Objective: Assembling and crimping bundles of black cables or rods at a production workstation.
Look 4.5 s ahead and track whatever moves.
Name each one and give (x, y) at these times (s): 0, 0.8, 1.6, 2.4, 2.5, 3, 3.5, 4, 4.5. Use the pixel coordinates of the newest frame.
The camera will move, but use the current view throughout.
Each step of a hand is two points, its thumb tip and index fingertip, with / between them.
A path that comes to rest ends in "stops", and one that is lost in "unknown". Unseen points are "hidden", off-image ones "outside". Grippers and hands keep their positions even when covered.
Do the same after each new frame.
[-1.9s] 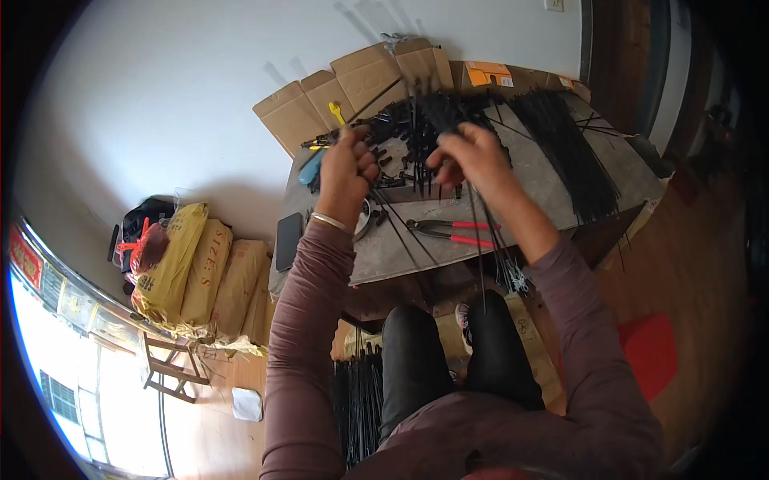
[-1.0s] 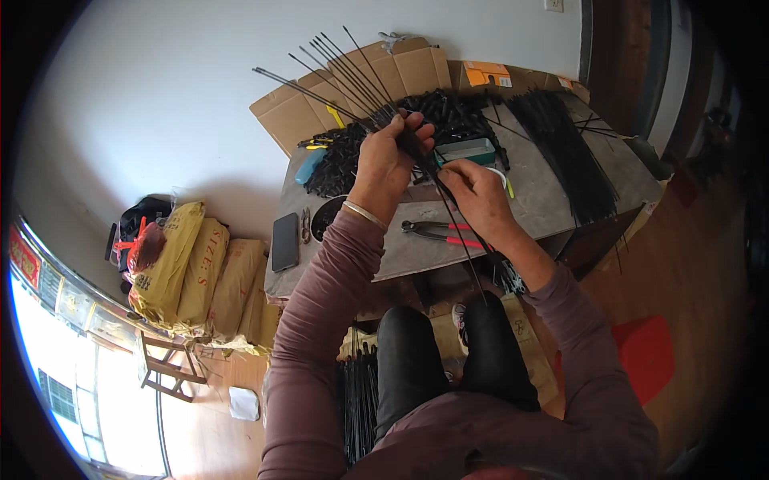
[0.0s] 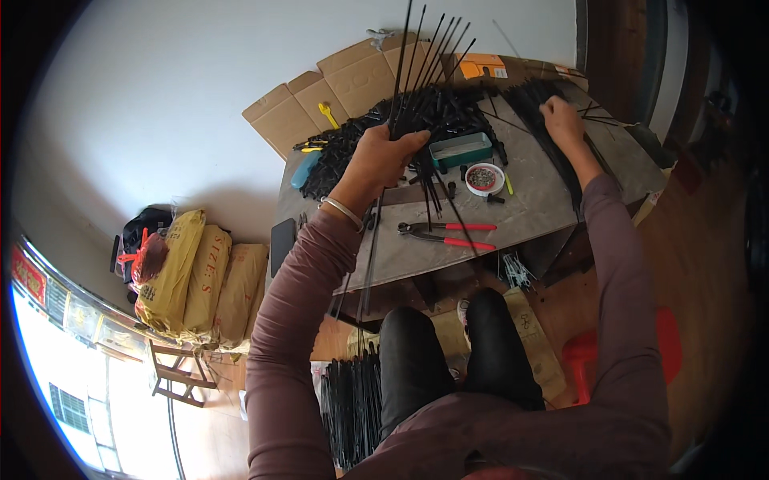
bundle of black umbrella ribs: (406, 138) (380, 167) (369, 223) (404, 225) (402, 231) (402, 227) (400, 225) (402, 230) (401, 231)
single thin black rod: (543, 98) (506, 155) stops
red-handled pliers: (443, 233) (457, 229) (494, 207) stops
thin silver wire: hidden hidden hidden hidden hidden hidden (454, 151) (405, 183) (403, 188)
left hand: (428, 131)/(414, 148) (360, 120)/(375, 116) (381, 247)/(400, 234) (368, 211)/(367, 190) (390, 197)/(401, 184) (404, 204)/(411, 193) stops
right hand: (545, 106)/(549, 102) (464, 240)/(461, 219) (397, 183)/(386, 173) (393, 226)/(382, 232) (393, 244)/(383, 246) (457, 145)/(459, 142) (461, 144)/(463, 142) (420, 177)/(408, 171) (421, 190)/(407, 184)

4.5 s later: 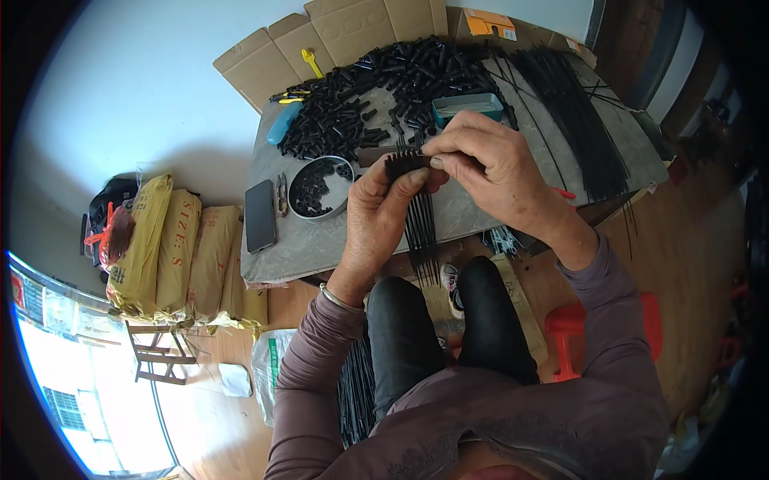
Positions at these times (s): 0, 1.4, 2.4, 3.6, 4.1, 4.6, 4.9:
bundle of black umbrella ribs: (417, 206) (420, 217) (415, 219) (435, 198) (448, 221) stops
thin silver wire: (423, 152) (426, 156) (409, 161) (429, 116) hidden hidden hidden
left hand: (421, 174)/(430, 162) (432, 188)/(434, 165) (429, 204)/(424, 172) (454, 249)/(430, 185) (458, 258)/(435, 194) stops
right hand: (445, 156)/(430, 149) (433, 162)/(442, 149) (401, 182)/(418, 153) (470, 108)/(472, 105) (454, 98)/(455, 95) (476, 101)/(478, 98) (463, 96)/(462, 93)

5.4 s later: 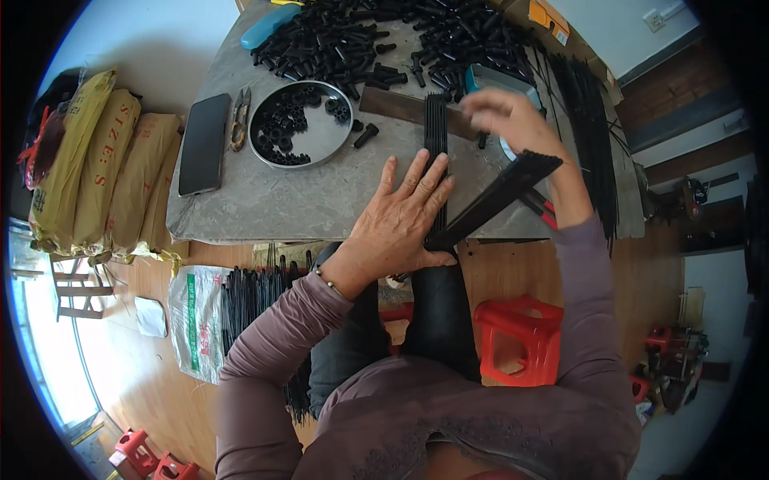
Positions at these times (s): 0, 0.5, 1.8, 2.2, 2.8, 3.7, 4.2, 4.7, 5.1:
bundle of black umbrella ribs: (454, 222) (464, 219) (465, 219) (453, 216) (475, 205) (496, 212) (480, 224) (487, 232) (480, 225)
single thin black rod: (602, 166) (602, 166) (602, 166) (602, 166) (602, 166) (594, 154) (566, 116) (466, 163) (474, 189)
left hand: (450, 261)/(451, 174) (452, 246)/(458, 168) (195, 308)/(200, 306) (77, 245)/(79, 228) (500, 152)/(502, 136) (517, 150)/(513, 127) (513, 129)/(512, 122) (522, 138)/(520, 117) (519, 137)/(513, 123)
right hand: (476, 125)/(466, 105) (553, 142)/(520, 125) (559, 108)/(537, 92) (499, 113)/(477, 104) (473, 149)/(457, 123) (605, 142)/(618, 134) (603, 79)/(592, 80) (459, 190)/(461, 187) (478, 162)/(480, 154)

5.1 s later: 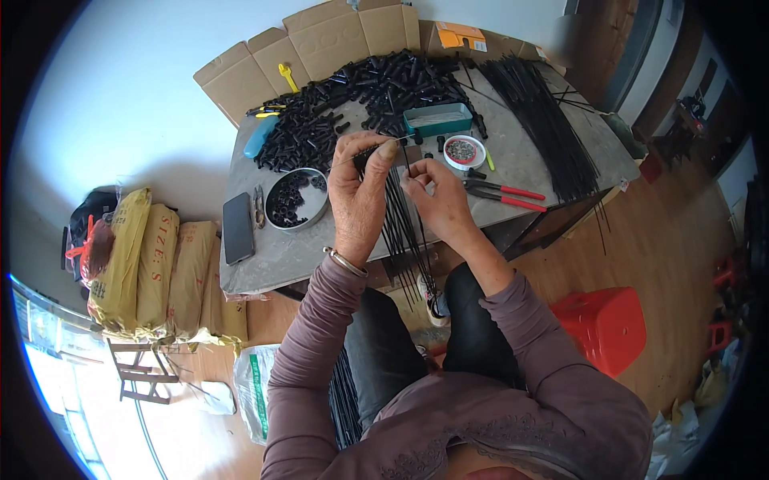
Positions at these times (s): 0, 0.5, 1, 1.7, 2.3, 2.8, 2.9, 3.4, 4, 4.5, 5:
bundle of black umbrella ribs: (396, 216) (396, 217) (396, 216) (395, 218) (403, 211) (410, 213) (411, 214) (409, 204) (411, 221) (393, 224) (390, 235)
single thin black rod: (416, 202) (420, 202) (417, 205) (407, 215) hidden hidden hidden hidden hidden hidden hidden
thin silver wire: (390, 140) (385, 135) (384, 134) (388, 139) (393, 146) (398, 139) (401, 133) (402, 114) (409, 172) (383, 206) (360, 251)
left hand: (389, 151)/(388, 145) (377, 145)/(377, 140) (374, 144)/(374, 138) (380, 140)/(388, 133) (421, 262)/(404, 196) (426, 247)/(404, 193) (425, 245)/(402, 190) (417, 249)/(398, 190) (420, 263)/(396, 203) (413, 272)/(401, 209) (415, 273)/(400, 209)
right hand: (409, 181)/(411, 176) (415, 179)/(415, 173) (412, 185)/(413, 180) (402, 193)/(401, 183) (381, 201)/(382, 203) (386, 188)/(391, 196) (389, 182)/(390, 193) (420, 203)/(402, 187) (400, 153)/(397, 149) (437, 119)/(438, 117) (439, 110)/(444, 108)

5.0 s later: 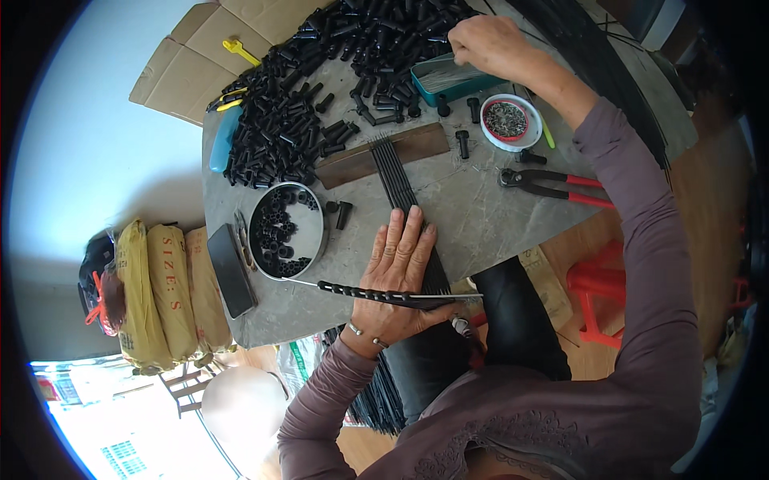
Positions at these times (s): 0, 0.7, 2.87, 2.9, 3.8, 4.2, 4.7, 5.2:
bundle of black umbrella ribs: (421, 264) (422, 262) (442, 261) (442, 262) (450, 255) (454, 252) stops
thin silver wire: (384, 294) (398, 302) (457, 243) (457, 244) (496, 209) (504, 185) (511, 200) (511, 172)
thin silver wire: (457, 60) (407, 133) (410, 127) (410, 128) (402, 129) (408, 125) (405, 127) (401, 126)
right hand: (461, 55)/(466, 51) (441, 125)/(430, 129) (431, 122)/(429, 124) (430, 122)/(428, 125) (418, 121)/(415, 117) (420, 118)/(413, 118) (418, 117)/(411, 114) (412, 118)/(397, 123)

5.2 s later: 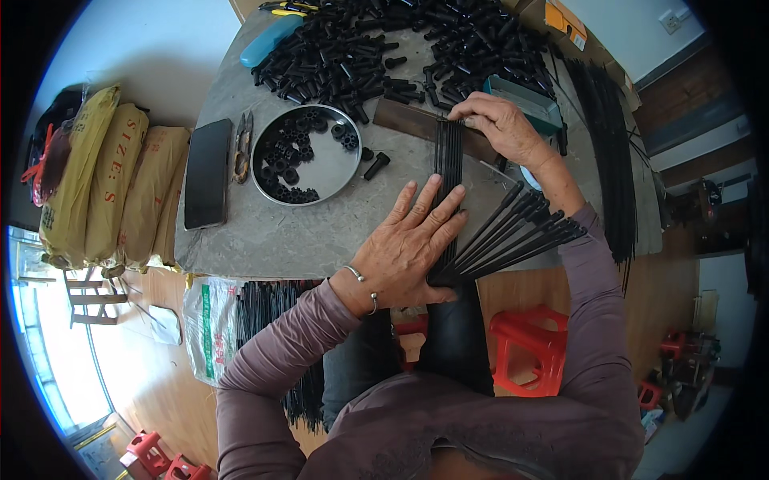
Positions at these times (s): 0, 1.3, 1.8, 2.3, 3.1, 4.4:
thin silver wire: (541, 202) (567, 186) (571, 182) (570, 200) (566, 229) (510, 256)
thin silver wire: (457, 120) (457, 121) (462, 121) (464, 120) (454, 123) (466, 136)
right hand: (470, 119)/(456, 116) (475, 121)/(463, 117) (481, 121)/(468, 118) (477, 123)/(469, 114) (485, 118)/(484, 115) (484, 133)/(479, 129)

